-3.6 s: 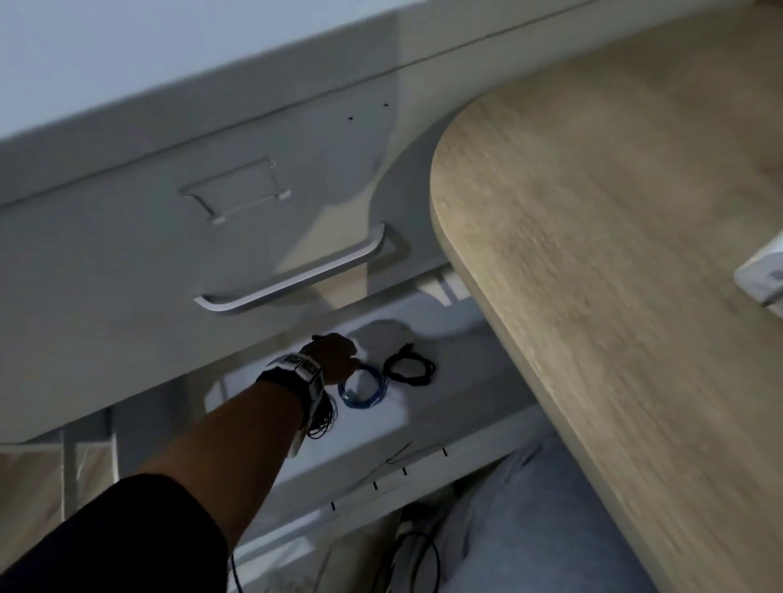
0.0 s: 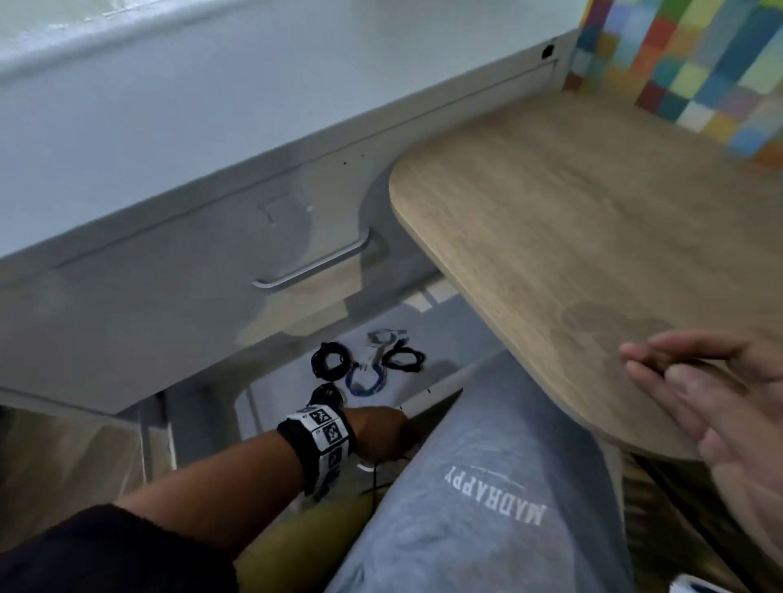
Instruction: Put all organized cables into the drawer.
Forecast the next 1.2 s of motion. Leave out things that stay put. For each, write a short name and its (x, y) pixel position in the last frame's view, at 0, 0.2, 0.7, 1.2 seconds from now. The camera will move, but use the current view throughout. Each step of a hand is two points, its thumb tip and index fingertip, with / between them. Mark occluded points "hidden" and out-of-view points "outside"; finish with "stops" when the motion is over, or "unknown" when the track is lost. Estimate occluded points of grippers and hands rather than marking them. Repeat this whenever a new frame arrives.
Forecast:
gray metal drawer: (336, 391) (334, 383) (343, 346) (347, 342)
left hand: (388, 459)/(386, 455) (397, 431)/(393, 430) (350, 323)/(354, 314) (367, 312)/(358, 304)
right hand: outside/(671, 366) (733, 401)/(653, 340) (722, 405)/(652, 348) (719, 391)/(649, 340)

